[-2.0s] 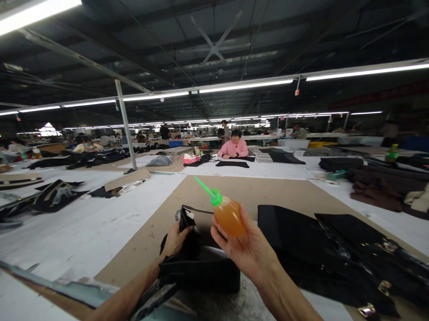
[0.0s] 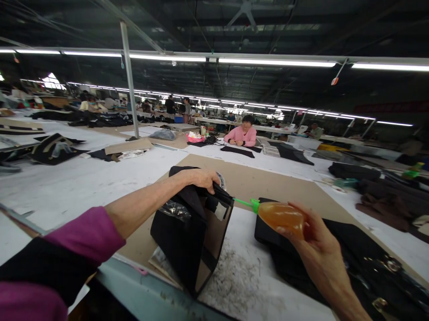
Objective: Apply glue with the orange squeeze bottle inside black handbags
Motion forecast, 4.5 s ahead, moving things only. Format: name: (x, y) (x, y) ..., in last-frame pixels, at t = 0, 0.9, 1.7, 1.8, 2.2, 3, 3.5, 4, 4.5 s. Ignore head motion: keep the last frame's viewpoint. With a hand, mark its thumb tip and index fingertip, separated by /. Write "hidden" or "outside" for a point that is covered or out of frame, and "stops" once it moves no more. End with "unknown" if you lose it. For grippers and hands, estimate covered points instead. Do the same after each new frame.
orange squeeze bottle with green nozzle: (280, 218) (275, 229) (261, 259) (260, 262) (252, 275) (249, 270) (246, 257) (240, 250) (239, 259)
black handbag with plastic-wrapped handles: (191, 230) (192, 229) (192, 227) (193, 226) (194, 226) (182, 221) (173, 239) (171, 247) (167, 253)
left hand: (210, 193)/(215, 194) (212, 195)/(216, 196) (211, 198)/(216, 199) (211, 198)/(216, 199) (212, 200)/(216, 201) (196, 191)/(198, 193) (183, 217)/(192, 214) (180, 225)/(192, 221) (176, 232)/(189, 226)
right hand: (280, 225)/(287, 205) (274, 235)/(281, 216) (261, 266)/(267, 244) (259, 269)/(265, 247) (251, 282)/(256, 262) (254, 267)/(253, 256) (246, 256)/(251, 245) (240, 251)/(245, 239) (241, 257)/(243, 247)

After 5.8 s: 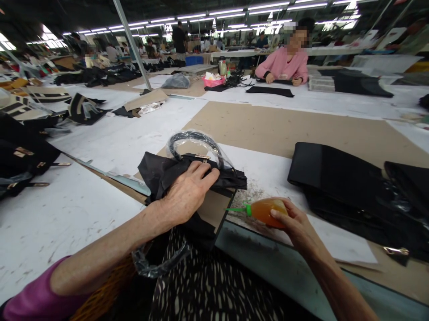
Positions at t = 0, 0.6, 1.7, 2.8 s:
orange squeeze bottle with green nozzle: (268, 212) (264, 229) (270, 246) (269, 225)
left hand: (200, 182)/(217, 175) (202, 181)/(215, 177) (206, 178)/(217, 173) (206, 176)/(217, 172)
right hand: (272, 209)/(269, 202) (269, 228)/(263, 217) (276, 243)/(269, 229) (270, 232)/(275, 215)

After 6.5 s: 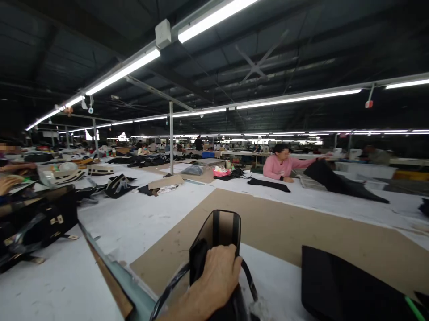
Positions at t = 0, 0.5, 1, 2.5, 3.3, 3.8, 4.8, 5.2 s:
orange squeeze bottle with green nozzle: hidden hidden (333, 268) (280, 228) (311, 256) (333, 289) (295, 257) (295, 258)
black handbag with plastic-wrapped handles: (214, 266) (223, 272) (221, 278) (235, 272) (237, 275) (212, 242) (209, 270) (210, 269)
left hand: (239, 258)/(235, 263) (210, 267)/(211, 277) (209, 245)/(205, 232) (219, 237)/(221, 235) (221, 222)/(223, 220) (228, 207)/(230, 206) (229, 235)/(237, 234) (229, 236)/(237, 235)

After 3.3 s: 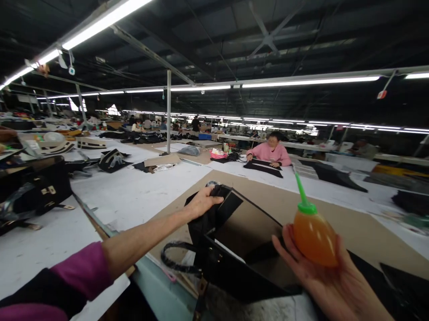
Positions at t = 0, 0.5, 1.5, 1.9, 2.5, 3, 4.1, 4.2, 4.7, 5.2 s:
orange squeeze bottle with green nozzle: (314, 235) (328, 263) (300, 236) (299, 237) (299, 244) (292, 267) (278, 308) (278, 307) (283, 278) (280, 266)
black handbag with plastic-wrapped handles: (238, 248) (214, 219) (209, 243) (210, 241) (211, 240) (210, 239) (213, 240) (212, 239) (209, 217) (206, 237)
left hand: (224, 201)/(225, 199) (232, 188)/(233, 186) (230, 213)/(238, 212) (230, 214)/(238, 213) (231, 215)/(237, 216) (232, 216)/(237, 216) (233, 222)/(235, 221) (232, 220)/(233, 219) (216, 196)/(220, 197) (207, 221)/(217, 218)
right hand: (333, 232)/(315, 223) (342, 256)/(318, 246) (302, 247)/(308, 223) (297, 246)/(303, 223) (296, 253)/(304, 231) (292, 276)/(295, 254) (275, 314)/(280, 292) (278, 313)/(282, 292) (289, 275)/(289, 267) (280, 269)/(286, 255)

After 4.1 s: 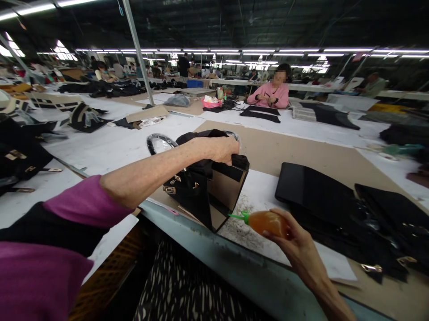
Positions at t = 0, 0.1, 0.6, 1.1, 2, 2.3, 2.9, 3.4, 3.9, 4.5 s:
orange squeeze bottle with green nozzle: (267, 224) (267, 223) (275, 204) (273, 196) (265, 208) (263, 214) (261, 223) (258, 229) (251, 245) (253, 246)
black handbag with plastic-wrapped handles: (208, 183) (207, 182) (202, 162) (200, 180) (193, 197) (191, 201) (192, 206) stops
left hand: (229, 164)/(231, 163) (228, 163)/(229, 162) (209, 139)/(213, 139) (199, 166)/(211, 162) (195, 192)/(209, 177) (194, 199)/(207, 183) (196, 202)/(208, 185) stops
right hand: (264, 229)/(270, 213) (268, 228)/(272, 213) (282, 202)/(281, 196) (273, 198)/(279, 187) (266, 209)/(269, 199) (265, 214)/(268, 205) (263, 221)/(262, 214) (261, 227)/(259, 220) (255, 244)/(252, 233) (259, 241)/(253, 234)

